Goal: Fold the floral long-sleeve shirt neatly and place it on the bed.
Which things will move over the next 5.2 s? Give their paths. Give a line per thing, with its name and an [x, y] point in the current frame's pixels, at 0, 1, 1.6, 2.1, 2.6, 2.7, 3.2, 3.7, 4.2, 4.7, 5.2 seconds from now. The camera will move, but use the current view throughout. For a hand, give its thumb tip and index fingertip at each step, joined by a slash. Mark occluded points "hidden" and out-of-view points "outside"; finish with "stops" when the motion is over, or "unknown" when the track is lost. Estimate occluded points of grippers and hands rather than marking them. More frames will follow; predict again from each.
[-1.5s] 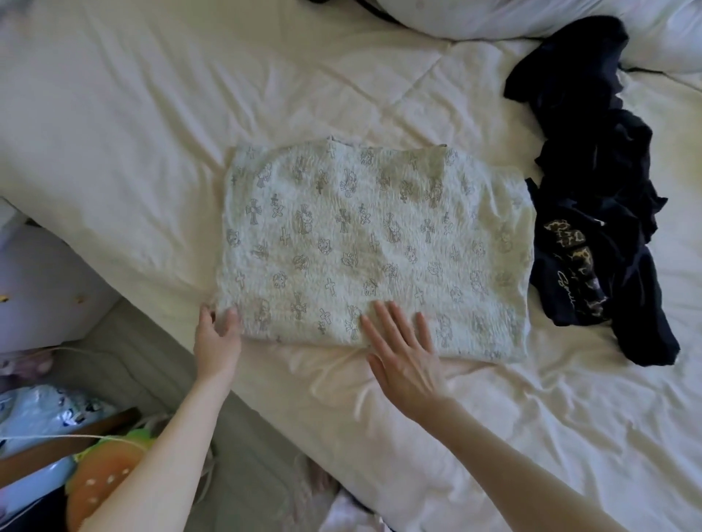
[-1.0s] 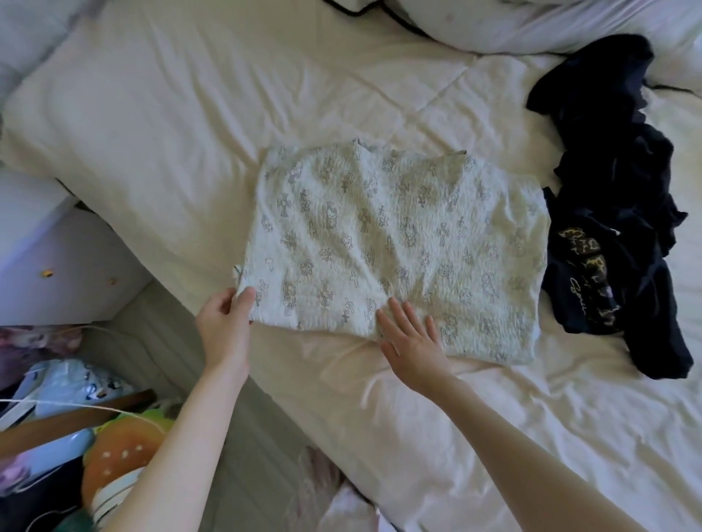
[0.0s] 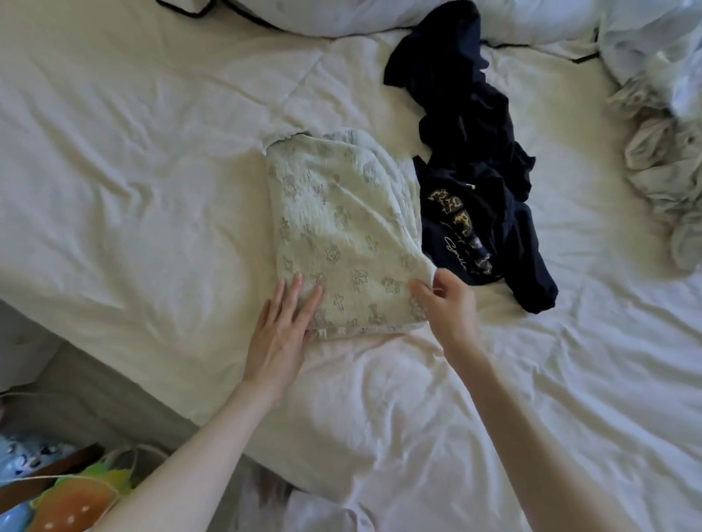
pale floral long-sleeve shirt: [347, 236] [342, 323] [339, 331] [340, 315] [338, 295] [337, 287] [339, 285] [345, 285] [340, 292] [343, 297] [464, 440]
left hand: [302, 326]/[313, 280] [287, 391]/[279, 393] [276, 334]/[274, 301] [292, 312]/[285, 295] [276, 257]/[277, 262] [268, 250]/[262, 249] [342, 297]/[334, 258] [344, 289]/[337, 250] [285, 283]/[260, 271] [284, 276]/[279, 273] [369, 389]/[370, 374]
right hand: [410, 282]/[422, 295] [411, 401]/[417, 397] [415, 324]/[414, 316] [411, 324]/[403, 326] [388, 283]/[389, 274] [382, 263]/[384, 260] [351, 280]/[354, 254] [358, 287]/[367, 252] [404, 283]/[406, 297] [399, 291]/[400, 296] [571, 454]/[554, 444]

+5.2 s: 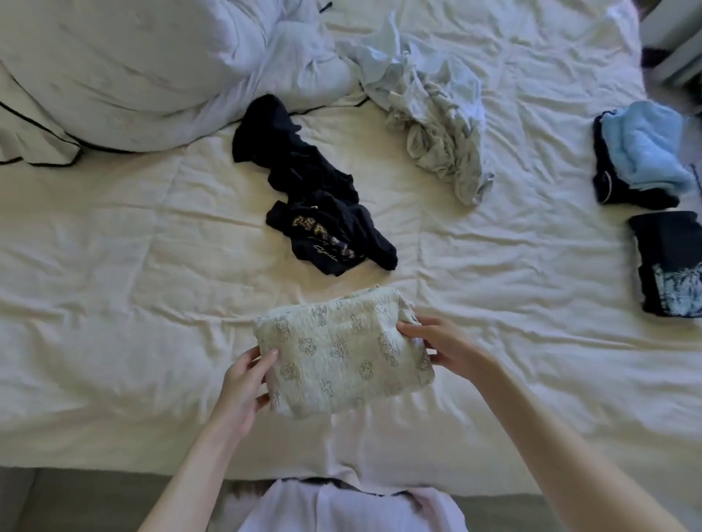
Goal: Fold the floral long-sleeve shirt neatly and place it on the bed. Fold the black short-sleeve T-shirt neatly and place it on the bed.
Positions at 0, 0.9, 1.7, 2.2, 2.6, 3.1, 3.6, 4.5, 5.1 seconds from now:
pale floral long-sleeve shirt: [344, 351] [683, 385] outside outside [701, 265] outside outside hidden hidden
left hand: [276, 348]/[278, 343] [640, 326]/[653, 320] outside outside outside [671, 311]/[656, 275] [436, 417]/[413, 367] [291, 323]/[277, 295] [282, 312]/[277, 285]
right hand: [395, 327]/[390, 328] outside outside outside outside outside [580, 399]/[579, 346] [333, 269]/[335, 251] [332, 249]/[327, 250]

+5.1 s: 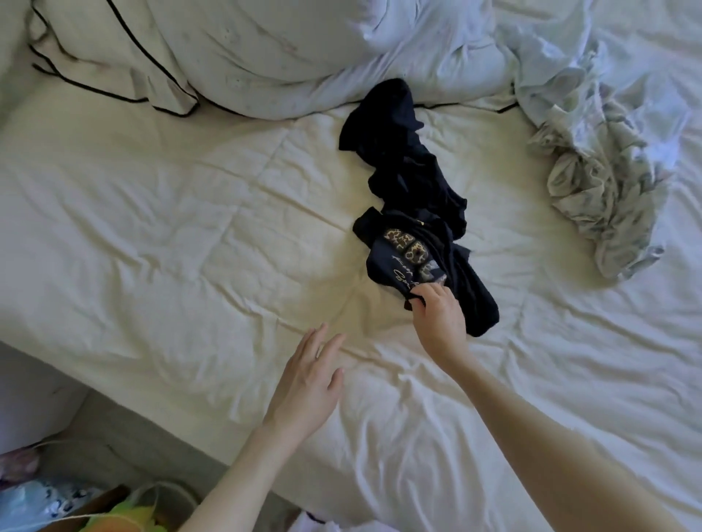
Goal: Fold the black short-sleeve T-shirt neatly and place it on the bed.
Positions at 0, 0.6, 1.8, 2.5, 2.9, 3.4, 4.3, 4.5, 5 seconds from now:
black T-shirt with leopard lettering: [426, 263] [291, 523] [169, 463] outside outside outside outside outside outside
left hand: [340, 359]/[344, 323] [245, 453]/[248, 442] outside unknown
right hand: [419, 295]/[412, 292] [271, 400]/[246, 424] unknown

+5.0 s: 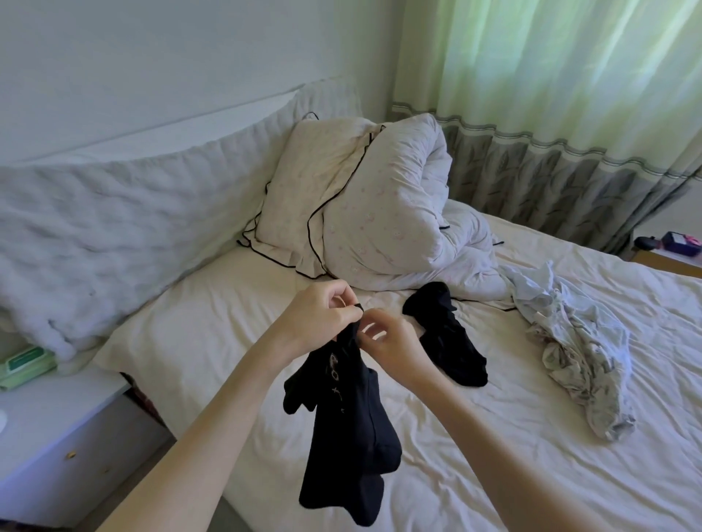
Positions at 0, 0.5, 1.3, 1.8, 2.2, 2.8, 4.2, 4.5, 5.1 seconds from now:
black T-shirt with leopard lettering: [346, 422] [319, 407] [380, 410] [398, 388] [343, 364] [351, 388] [361, 516] [360, 420] [362, 440]
left hand: [357, 309]/[356, 316] [337, 307]/[337, 314] [385, 335]/[378, 305] [389, 303]/[386, 304] [322, 263]/[324, 267] [256, 308]/[258, 320] [285, 401]/[275, 402] [320, 341]/[308, 341] [300, 368]/[308, 362]
right hand: [350, 333]/[347, 329] [330, 339]/[326, 325] [381, 318]/[367, 312] [408, 303]/[401, 294] [410, 342]/[420, 347] [437, 344]/[437, 348] [448, 395]/[448, 395] [408, 344]/[410, 345] [358, 397]/[360, 383]

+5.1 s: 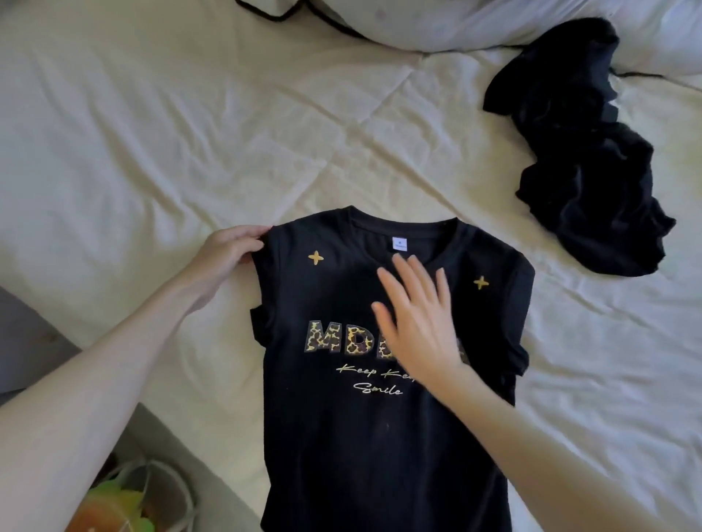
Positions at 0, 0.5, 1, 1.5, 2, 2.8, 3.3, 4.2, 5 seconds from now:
black T-shirt with leopard lettering: [386, 378] [385, 384] [379, 391] [374, 391] [383, 390] [385, 385] [382, 386] [383, 384] [383, 397]
left hand: [258, 242]/[275, 228] [258, 248]/[247, 259] [202, 239]/[196, 246] [295, 353]/[304, 317] [398, 385]/[392, 333] [401, 380]/[386, 333] [403, 383]/[389, 331] [392, 383]/[387, 339] [262, 493]/[266, 498]
right hand: [380, 304]/[386, 273] [322, 347]/[336, 303] [251, 347]/[249, 305] [355, 395]/[364, 357] [517, 338]/[508, 346] [601, 300]/[618, 282] [549, 352]/[551, 359] [561, 390]/[555, 399] outside

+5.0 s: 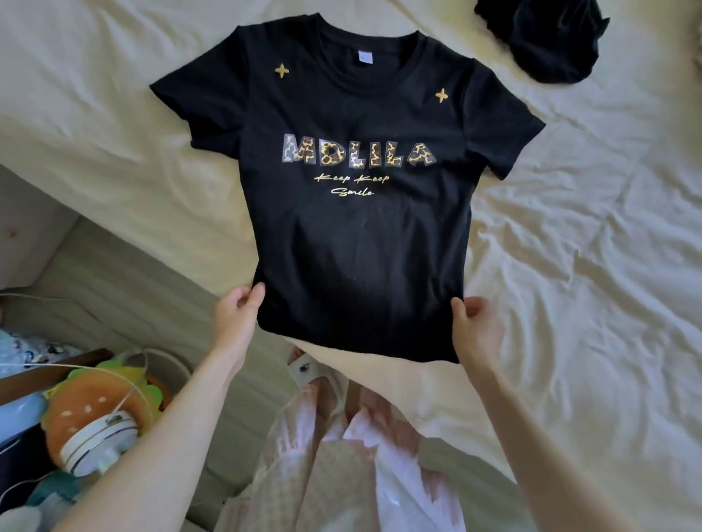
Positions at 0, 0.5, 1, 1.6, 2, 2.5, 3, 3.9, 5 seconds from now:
black T-shirt with leopard lettering: [360, 197] [357, 210] [356, 205] [358, 191] [355, 180] [357, 195] [360, 191] [365, 184] [364, 184]
left hand: [260, 284]/[265, 293] [253, 321]/[254, 326] [229, 284]/[229, 274] [183, 86]/[182, 106] [287, 116]/[280, 97] [250, 146]/[248, 152] [286, 177]/[279, 152] [388, 106]/[392, 117] [442, 87]/[420, 89]
right hand: [459, 298]/[455, 314] [464, 305]/[476, 342] [434, 275]/[451, 256] [253, 180]/[247, 144] [339, 120]/[327, 121] [257, 48]/[269, 63] [335, 155]/[329, 133] [479, 136]/[482, 114] [451, 177]/[444, 167]

